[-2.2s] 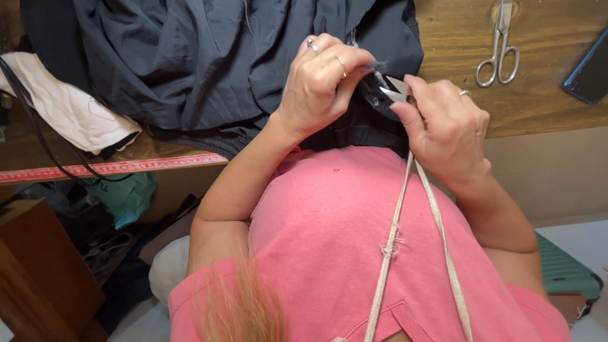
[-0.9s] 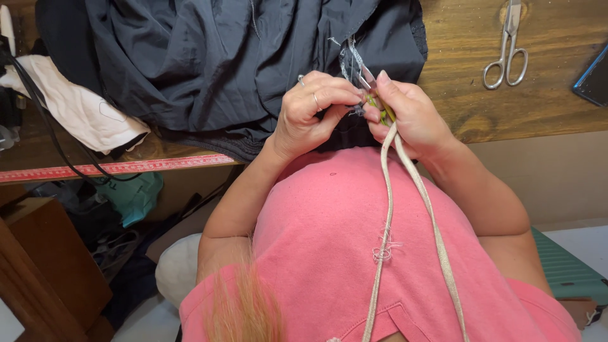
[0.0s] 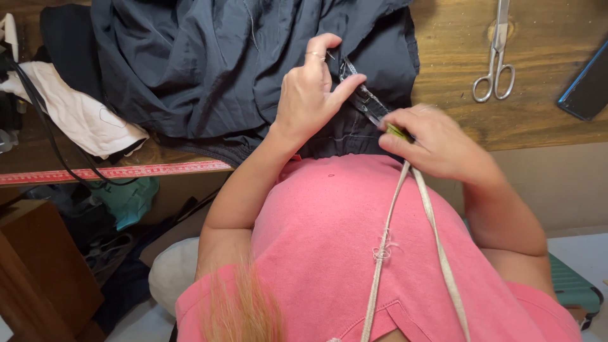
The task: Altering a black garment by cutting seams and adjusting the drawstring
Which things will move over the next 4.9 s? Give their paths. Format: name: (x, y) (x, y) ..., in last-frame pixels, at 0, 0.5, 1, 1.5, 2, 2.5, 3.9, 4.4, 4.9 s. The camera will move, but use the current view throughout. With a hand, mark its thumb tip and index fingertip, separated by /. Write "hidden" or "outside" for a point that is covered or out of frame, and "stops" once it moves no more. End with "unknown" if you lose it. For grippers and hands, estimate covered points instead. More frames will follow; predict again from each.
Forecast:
black garment with drawstring: (261, 71) (255, 61) (248, 68) (245, 72) (239, 61) (239, 52) (237, 63) (246, 74) (243, 73)
yellow-green thread snips: (393, 131) (378, 140) (378, 140) (393, 151) (348, 72) (344, 69) (346, 51) (341, 104) (328, 102)
left hand: (357, 78)/(331, 44) (348, 66)/(343, 90) (315, 73)/(309, 82) (334, 64)/(312, 49) (320, 48)/(317, 52) (319, 54)/(316, 56) (307, 74)/(305, 81) (302, 84)/(304, 85) (302, 85)/(302, 85)

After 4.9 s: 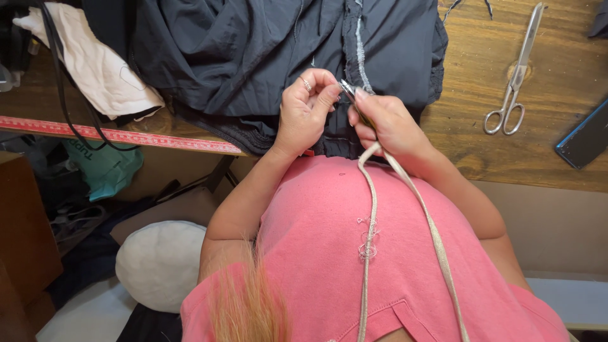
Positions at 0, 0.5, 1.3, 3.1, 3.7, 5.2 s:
black garment with drawstring: (280, 62) (282, 57) (285, 80) (290, 71) (287, 85) (302, 99)
yellow-green thread snips: (359, 106) (359, 98) (407, 105) (431, 145) (390, 154) (378, 195)
left hand: (335, 85)/(335, 85) (329, 87)/(329, 89) (363, 114)/(352, 100) unknown
right hand: (361, 92)/(352, 122) (359, 81)/(351, 113) (386, 107)/(380, 105) (412, 140)/(408, 144) (377, 154)/(373, 149) (392, 105)/(397, 103)

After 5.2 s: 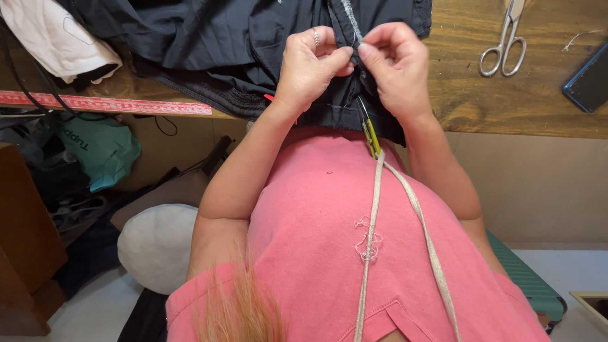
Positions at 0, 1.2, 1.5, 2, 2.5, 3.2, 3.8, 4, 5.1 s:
black garment with drawstring: (266, 43) (265, 54) (259, 52) (260, 48) (258, 51) (260, 50) (259, 45) (260, 44) (270, 26)
large silver scissors: (510, 24) (399, 128) (400, 126) (389, 112) (376, 104) (363, 96) (353, 89) (349, 87) (577, 72)
left hand: (350, 50)/(344, 50) (347, 68)/(335, 50) (343, 68)/(329, 50) (343, 68)/(326, 46) (343, 71)/(321, 45) (341, 76)/(319, 52) (337, 81)/(321, 54) (336, 85)/(324, 54) (494, 24)/outside
right hand: (367, 42)/(373, 39) (414, 184)/(395, 162) (419, 172)/(400, 164) (401, 150)/(385, 146) (372, 141)/(382, 143) (358, 127)/(364, 131) (353, 121)/(357, 126) (350, 121)/(353, 125) (526, 118)/(536, 105)

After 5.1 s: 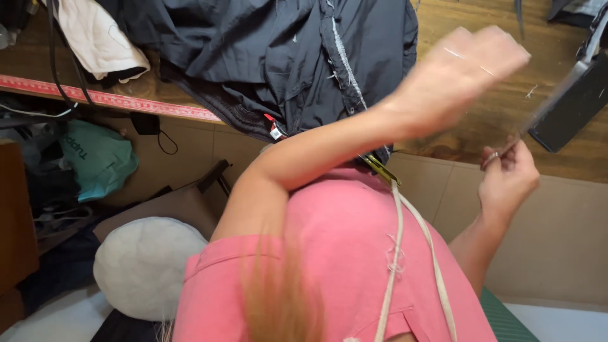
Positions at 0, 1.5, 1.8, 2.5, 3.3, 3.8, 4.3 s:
black garment with drawstring: (280, 57) (306, 25) (290, 22) (285, 45) (295, 17) (298, 9) (291, 9)
large silver scissors: (532, 119) (541, 73) (541, 73) (541, 73) (509, 94) (470, 138) (454, 89)
left hand: (460, 72)/(514, 47) (305, 68)/(318, 46) (321, 73)/(310, 50) (164, 10)/outside (403, 59)/(402, 59) (410, 47)/(394, 53) (402, 73)/(405, 68)
right hand: (494, 155)/(502, 144) (399, 29)/outside unknown

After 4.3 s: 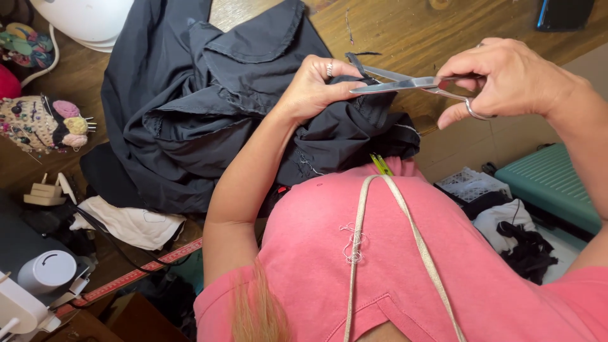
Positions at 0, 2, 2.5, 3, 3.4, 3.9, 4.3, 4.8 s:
black garment with drawstring: (237, 114) (209, 183) (177, 203) (257, 192) (310, 145) (293, 128) (294, 149) (296, 162)
large silver scissors: (423, 84) (472, 23) (472, 23) (472, 23) hidden hidden hidden hidden
left hand: (364, 88)/(363, 81) (159, 230)/(153, 224) unknown
right hand: (441, 131)/(448, 94) (351, 15)/(372, 8) (387, 212)/(373, 199) (607, 8)/(605, 25) (457, 57)/(469, 50) (354, 43)/(357, 26) (367, 78)/(352, 71) (298, 118)/(303, 118)

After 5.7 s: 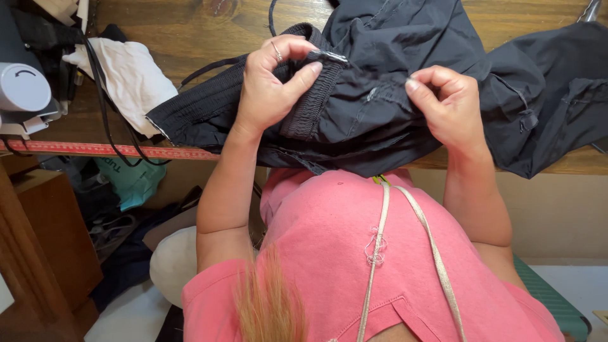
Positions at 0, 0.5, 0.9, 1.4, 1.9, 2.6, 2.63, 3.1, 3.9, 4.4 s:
black garment with drawstring: (375, 95) (377, 111) (388, 111) (410, 99) (393, 84) (335, 48) (335, 47) (338, 44) (330, 69) (325, 71)
yellow-green thread snips: (379, 179) (379, 179) (379, 179) (406, 148) (446, 103) hidden hidden hidden (373, 7) (381, 34)
left hand: (316, 64)/(314, 56) (332, 84)/(311, 54) (350, 73)/(331, 41) (349, 52)/(367, 25) (350, 15)/outside outside outside outside outside (318, 6)/(312, 12)
right hand: (409, 83)/(409, 86) (340, 73)/(349, 68) (367, 23)/(367, 38) (390, 185)/(393, 193) (439, 114)/(433, 93) outside/(370, 2) outside/(369, 1) outside (336, 16)/(338, 16) (350, 33)/(355, 39)

